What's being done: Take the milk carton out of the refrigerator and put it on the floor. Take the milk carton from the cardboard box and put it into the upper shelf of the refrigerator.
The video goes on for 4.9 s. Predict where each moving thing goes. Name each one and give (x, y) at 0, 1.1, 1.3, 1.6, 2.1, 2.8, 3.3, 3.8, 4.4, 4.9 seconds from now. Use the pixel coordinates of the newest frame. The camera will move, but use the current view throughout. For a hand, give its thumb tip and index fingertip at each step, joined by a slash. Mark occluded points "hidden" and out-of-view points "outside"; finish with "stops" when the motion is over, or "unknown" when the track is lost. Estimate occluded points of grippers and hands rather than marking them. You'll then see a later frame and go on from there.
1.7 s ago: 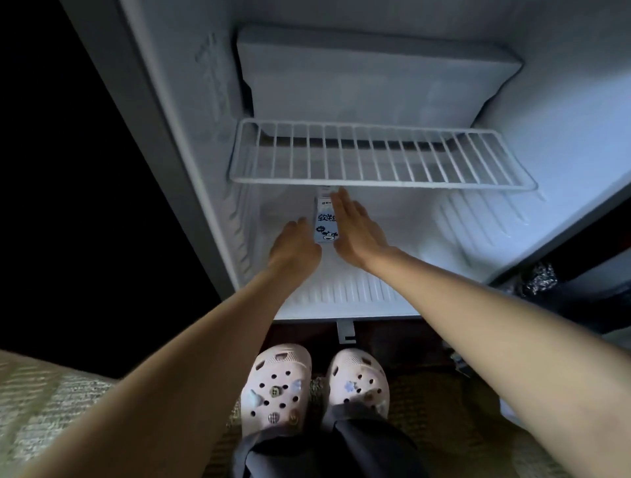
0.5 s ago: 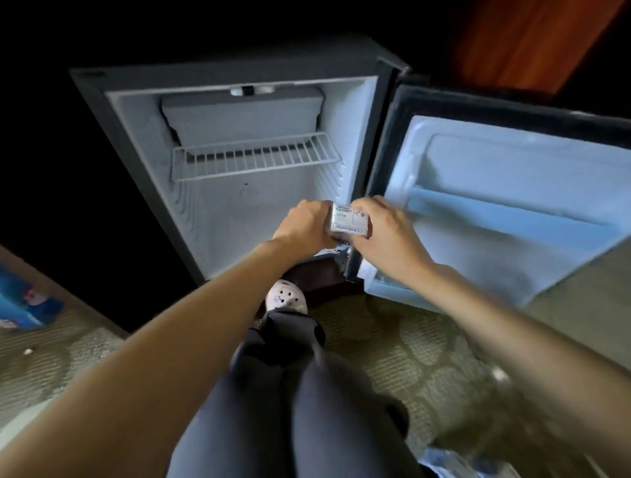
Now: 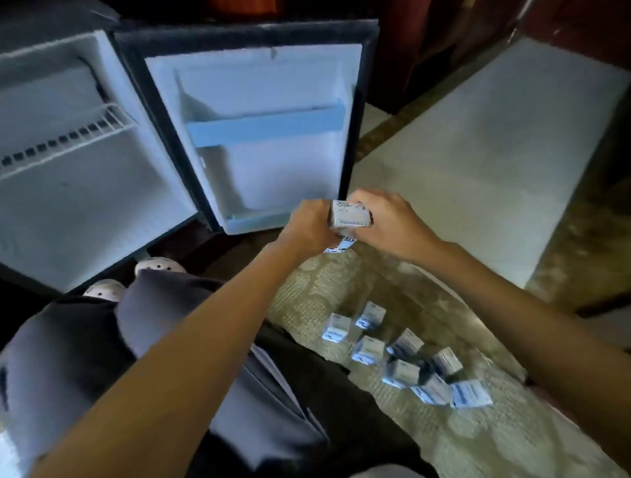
blue and white milk carton: (348, 223) (374, 385) (374, 384) (376, 389) (376, 389) hidden hidden hidden hidden hidden
left hand: (333, 235)/(334, 223) (360, 359)/(357, 348) (363, 360)/(358, 349) (362, 351)/(356, 338) (299, 244)/(294, 237) outside outside outside outside outside
right hand: (347, 227)/(350, 208) (384, 394)/(375, 374) (385, 391)/(376, 368) (381, 386)/(376, 371) (330, 251)/(329, 242) outside outside outside outside outside

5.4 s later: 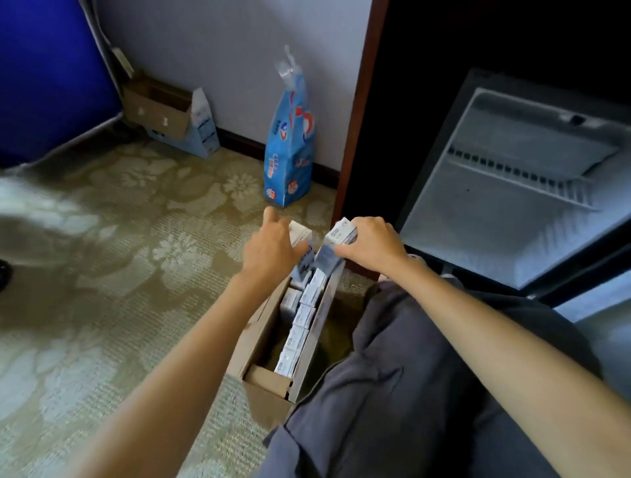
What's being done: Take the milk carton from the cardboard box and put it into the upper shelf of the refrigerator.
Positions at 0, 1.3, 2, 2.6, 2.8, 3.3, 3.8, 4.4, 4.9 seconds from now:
blue and white milk carton: (301, 248) (507, 134) (496, 149) (486, 138) (485, 137) (486, 134) (483, 133) stops
blue and white milk carton: (335, 244) (540, 150) (533, 153) (528, 149) (525, 146) (520, 147) (511, 144) (509, 140) (505, 140)
left hand: (309, 237)/(286, 228) (509, 137)/(502, 122) (492, 159)/(484, 142) (482, 146)/(476, 135) (480, 143)/(478, 127) (493, 146)/(476, 131) (491, 145)/(476, 127) (489, 147)/(475, 129) (478, 150)/(470, 133)
right hand: (329, 245)/(348, 235) (527, 156)/(550, 149) (520, 156)/(542, 152) (504, 154)/(532, 156) (501, 148)/(529, 149) (495, 164)/(521, 153) (497, 160)/(510, 150) (493, 157)/(503, 143) (491, 154)/(499, 152)

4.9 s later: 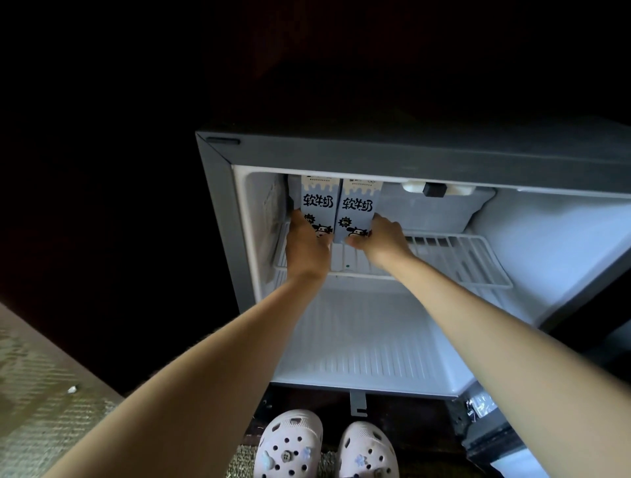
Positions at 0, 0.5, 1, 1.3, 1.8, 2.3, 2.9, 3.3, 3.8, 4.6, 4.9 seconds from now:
blue and white milk carton: hidden hidden outside outside outside outside outside outside outside (333, 386) (409, 268)
blue and white milk carton: hidden hidden outside outside outside outside outside outside hidden (217, 453) (323, 321)
left hand: (325, 232)/(307, 209) (306, 259)/(303, 228) outside outside outside outside outside outside outside (236, 406)/(203, 341) (347, 299)/(310, 262)
right hand: (345, 233)/(357, 224) (359, 260)/(372, 238) outside outside outside outside outside outside outside (325, 397)/(330, 356) (410, 279)/(415, 244)

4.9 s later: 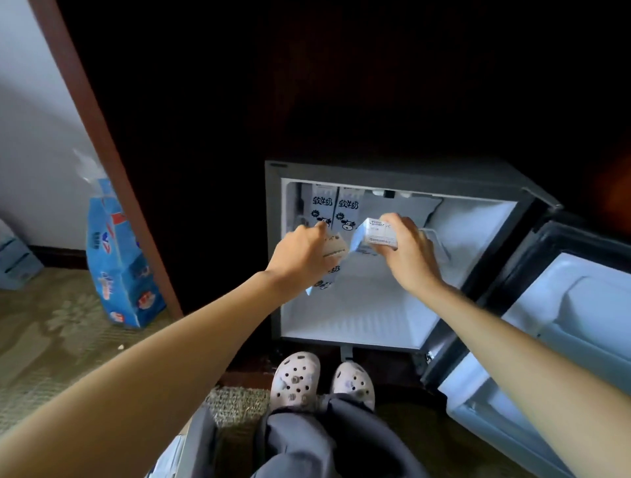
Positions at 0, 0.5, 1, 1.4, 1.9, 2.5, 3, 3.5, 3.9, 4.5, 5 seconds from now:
blue and white milk carton: (375, 236) (376, 222) (373, 218) (372, 213) stops
blue and white milk carton: (328, 259) (336, 260) (336, 258) (336, 258) (343, 257) (402, 247) (408, 223) (398, 216) stops
left hand: (341, 250)/(321, 232) (341, 252)/(331, 239) (340, 253)/(333, 241) (340, 253)/(334, 240) (347, 251)/(340, 239) (398, 243)/(404, 223) (357, 243)/(367, 237) (352, 238)/(365, 231) (354, 237)/(367, 233) (363, 240)/(371, 234) (349, 234)/(355, 227)
right hand: (376, 243)/(379, 224) (377, 215)/(390, 201) (371, 227)/(380, 208) (370, 221)/(376, 203) (371, 226)/(379, 207) (383, 262)/(387, 238) (397, 231)/(408, 218) (397, 221)/(403, 205) (393, 225)/(398, 206) (390, 227)/(391, 215) (384, 241)/(384, 233)

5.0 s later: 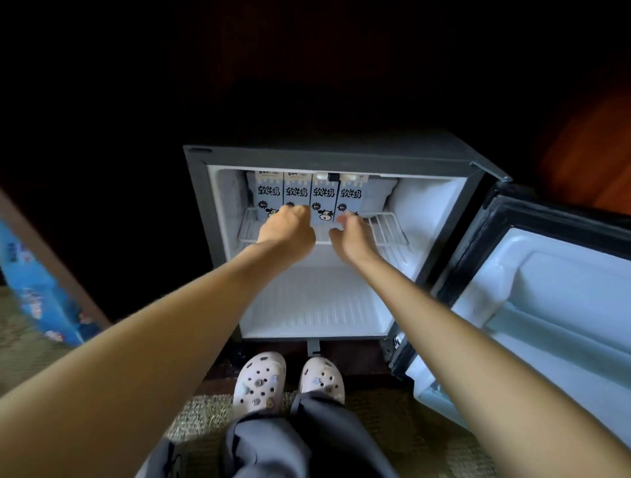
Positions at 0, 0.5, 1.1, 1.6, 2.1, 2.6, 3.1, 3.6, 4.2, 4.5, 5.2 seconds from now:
blue and white milk carton: hidden hidden outside outside outside outside (152, 345) (356, 245) (382, 209) (379, 209) (380, 201)
blue and white milk carton: hidden hidden outside outside outside outside (69, 406) (293, 265) (323, 248) (325, 254) (323, 260)
left hand: (295, 223)/(304, 215) outside outside outside outside outside (64, 387)/(47, 373) (296, 250)/(283, 246) (325, 241)/(317, 228) (328, 246)/(319, 236) (324, 254)/(318, 244)
right hand: (336, 228)/(336, 219) (77, 448)/(80, 448) outside outside outside outside (131, 343)/(172, 317) (342, 238)/(369, 226) (378, 198)/(396, 199) (367, 218)/(390, 216) (363, 210)/(388, 204)

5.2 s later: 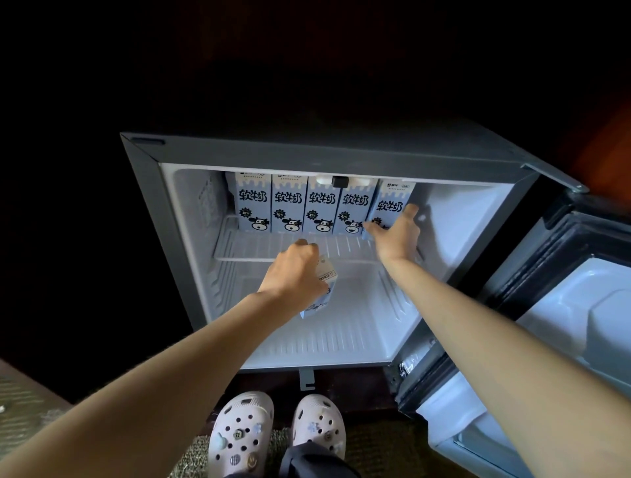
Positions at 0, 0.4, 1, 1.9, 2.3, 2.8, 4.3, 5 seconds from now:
blue and white milk carton: (320, 286) (314, 291) (286, 323) (280, 301) (270, 282) stops
left hand: (321, 278)/(314, 264) (312, 286)/(306, 271) (281, 315)/(282, 307) (268, 309)/(275, 304) (258, 292)/(267, 282) (259, 288)/(266, 275) (245, 308)/(250, 304) outside
right hand: (369, 220)/(399, 213) (374, 231)/(393, 215) (293, 340)/(294, 309) (284, 315)/(284, 312) (278, 300)/(269, 303) (273, 300)/(271, 289) (289, 308)/(279, 304) outside

